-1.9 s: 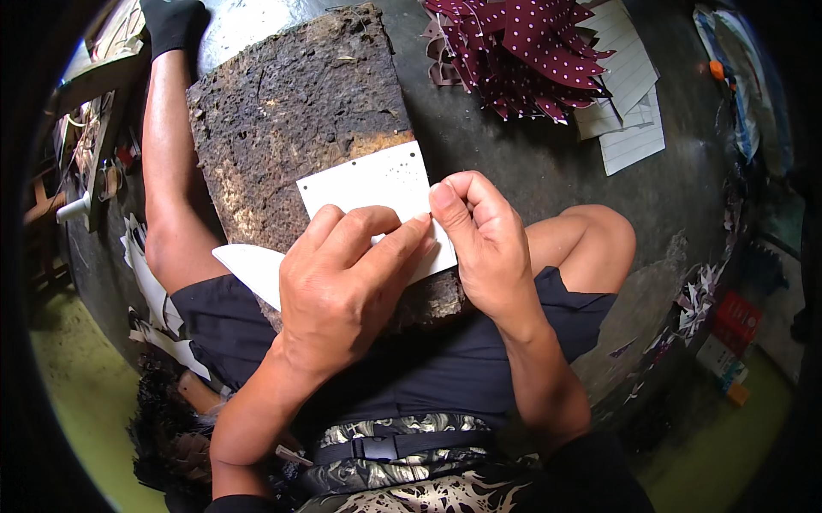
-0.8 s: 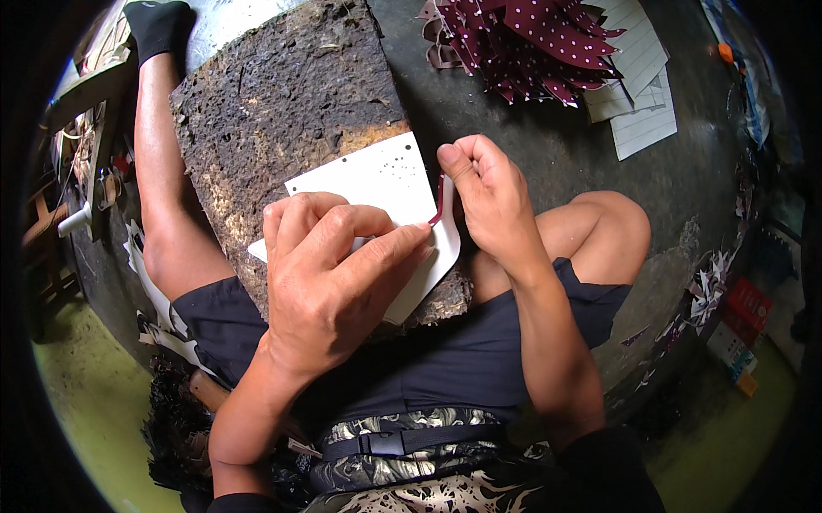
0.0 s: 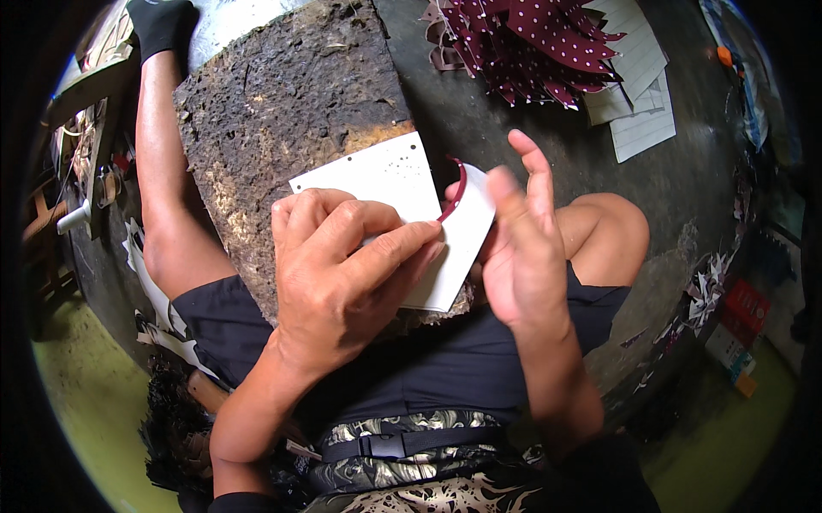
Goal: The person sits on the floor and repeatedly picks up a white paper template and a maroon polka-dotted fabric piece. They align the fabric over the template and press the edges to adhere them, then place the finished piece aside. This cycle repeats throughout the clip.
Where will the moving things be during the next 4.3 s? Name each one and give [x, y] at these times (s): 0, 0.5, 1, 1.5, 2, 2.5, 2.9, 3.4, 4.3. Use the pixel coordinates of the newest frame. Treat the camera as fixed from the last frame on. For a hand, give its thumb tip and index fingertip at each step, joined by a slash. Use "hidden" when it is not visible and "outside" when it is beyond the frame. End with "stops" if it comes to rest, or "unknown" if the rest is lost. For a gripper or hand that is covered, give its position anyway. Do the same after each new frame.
white-backed maroon polka-dot fabric piece: [452, 250] [458, 245] [464, 243] [465, 250] [466, 241] [468, 231] [474, 228] [452, 244] [478, 204]
left hand: [420, 249]/[428, 230] [410, 259]/[424, 232] [416, 257]/[429, 231] [414, 259]/[424, 231] [416, 256]/[422, 231] [417, 254]/[424, 229] [423, 255]/[430, 228] [420, 250]/[423, 223] [411, 249]/[440, 211]
right hand: [505, 167]/[510, 136] [441, 192]/[492, 125] [451, 178]/[493, 121] [441, 201]/[488, 135] [445, 194]/[484, 149] [450, 190]/[481, 162] [457, 187]/[472, 173] [436, 205]/[441, 201] [481, 167]/[483, 181]

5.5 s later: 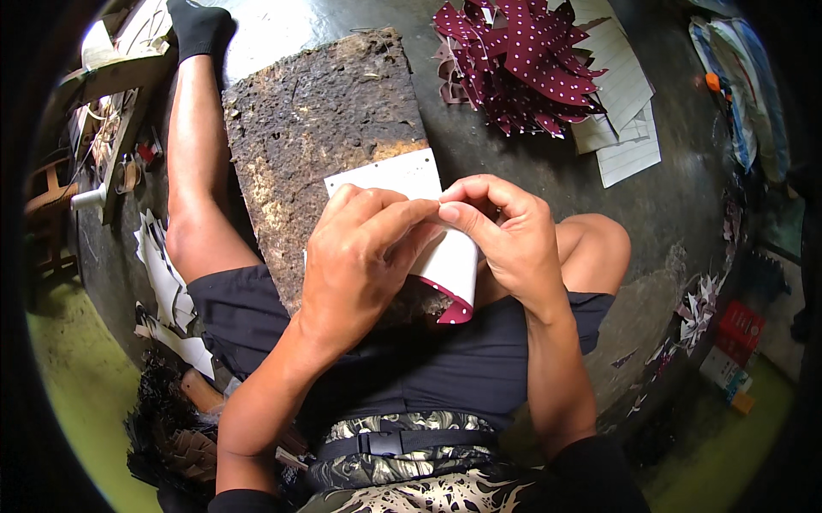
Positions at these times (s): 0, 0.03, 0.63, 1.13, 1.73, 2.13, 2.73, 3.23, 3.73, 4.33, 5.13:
white-backed maroon polka-dot fabric piece: [446, 259] [446, 258] [450, 258] [451, 261] [458, 243] [461, 232] [462, 223] [464, 221] [471, 215] [725, 66] hidden
left hand: [428, 232]/[432, 204] [426, 232]/[430, 205] [427, 240]/[435, 213] [423, 242]/[432, 216] [421, 247]/[432, 222] [421, 250]/[433, 223] [423, 255]/[434, 228] [420, 259]/[433, 231] [417, 252]/[444, 229] [431, 241]/[450, 223] [150, 271]/[145, 265]
right hand: [445, 206]/[443, 202] [446, 204]/[443, 201] [447, 190]/[444, 201] [446, 191]/[449, 204] [455, 183]/[463, 195] [458, 175]/[470, 186] [468, 168]/[477, 177] [476, 164]/[486, 171] [489, 163]/[501, 167] [753, 75]/[750, 86] unknown

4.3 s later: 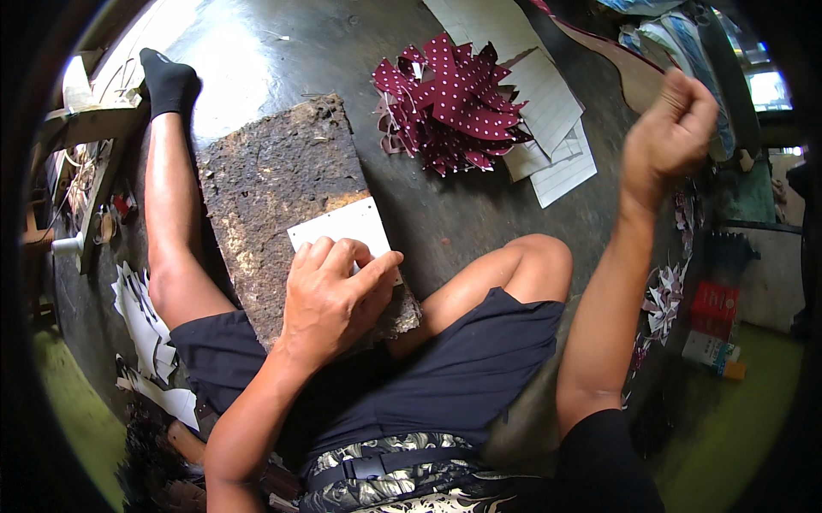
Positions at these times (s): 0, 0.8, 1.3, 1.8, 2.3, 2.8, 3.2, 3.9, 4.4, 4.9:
white-backed maroon polka-dot fabric piece: hidden [134, 317] [142, 312] [327, 360] [373, 320] [375, 317] [375, 318] [377, 314] [378, 310] [384, 303]
left hand: [382, 277]/[396, 258] [129, 322]/[124, 316] [140, 313]/[136, 314] [309, 339]/[306, 323] [377, 277]/[379, 255] [370, 279]/[376, 258] [370, 290]/[380, 254] [372, 285]/[382, 250] stops
right hand: [656, 69]/[658, 80] outside outside [356, 312]/[351, 278] [396, 256]/[390, 243] [397, 242]/[391, 240] [391, 237]/[388, 243] [393, 229]/[389, 243] [391, 229]/[385, 246] [398, 224]/[393, 238]

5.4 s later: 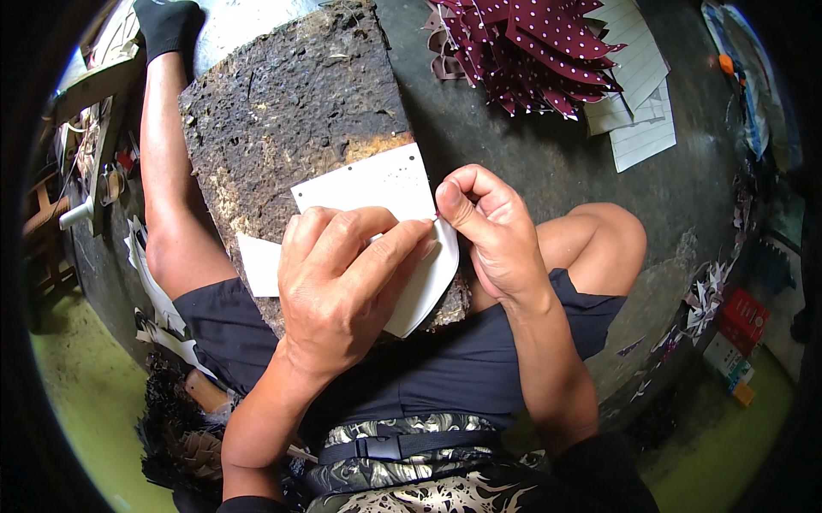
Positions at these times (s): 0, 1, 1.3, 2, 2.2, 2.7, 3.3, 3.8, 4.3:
white-backed maroon polka-dot fabric piece: [424, 280] [442, 266] [468, 246] [466, 229] [466, 220] [466, 209] [483, 192] [482, 180] [482, 185]
right hand: [439, 183]/[435, 198] [438, 161]/[444, 178] [485, 145]/[487, 139] [435, 187]/[492, 119] [432, 186]/[481, 114] [432, 183]/[459, 111] [441, 199]/[522, 134] [447, 188]/[502, 140] [450, 185]/[497, 146]

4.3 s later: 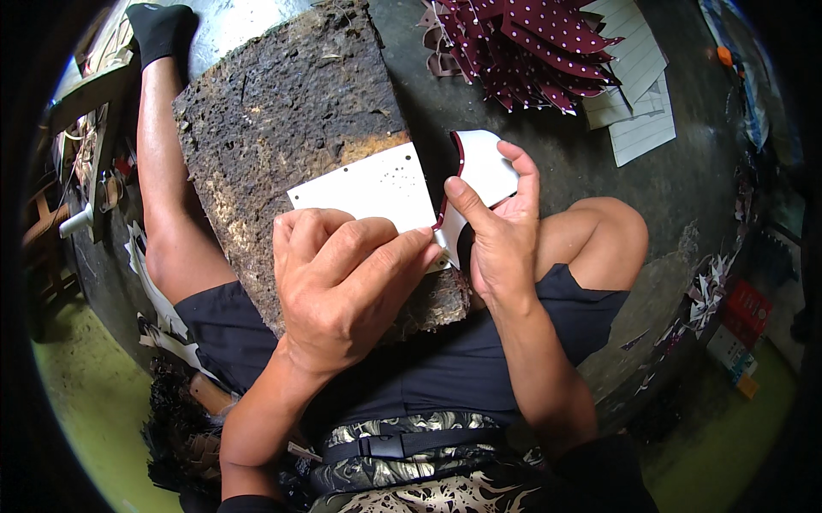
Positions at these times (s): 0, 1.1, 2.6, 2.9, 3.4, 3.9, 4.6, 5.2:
white-backed maroon polka-dot fabric piece: [480, 182] [364, 254] [424, 233] [433, 230] [433, 233] [434, 230] [429, 271] [450, 253]
left hand: [420, 258]/[418, 236] [333, 280]/[308, 230] [410, 241]/[419, 209] [408, 232]/[407, 215] [411, 235]/[409, 215] [410, 242]/[413, 216] stops
right hand: [448, 183]/[496, 142] [439, 254]/[427, 193] [433, 182]/[431, 194] [433, 176]/[427, 190] [429, 174]/[421, 197] [438, 163]/[437, 182] [450, 147]/[452, 166] [459, 142]/[462, 157]

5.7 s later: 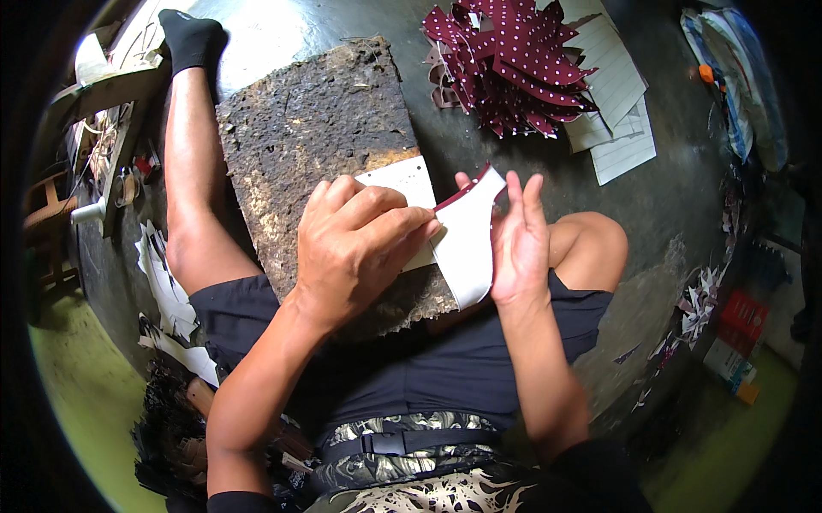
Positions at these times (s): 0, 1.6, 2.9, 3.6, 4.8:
white-backed maroon polka-dot fabric piece: [465, 237] [583, 181] hidden hidden hidden
white-backed maroon polka-dot fabric piece: hidden hidden [170, 264] [402, 329] [471, 256]
left hand: [427, 229]/[421, 219] [371, 354]/[376, 326] [176, 276]/[156, 288] [387, 320]/[366, 271] [438, 234]/[441, 218]
right hand: [539, 180]/[494, 171] [586, 198]/[581, 190] [550, 219]/[548, 199] [446, 276]/[436, 238] [495, 186]/[487, 171]

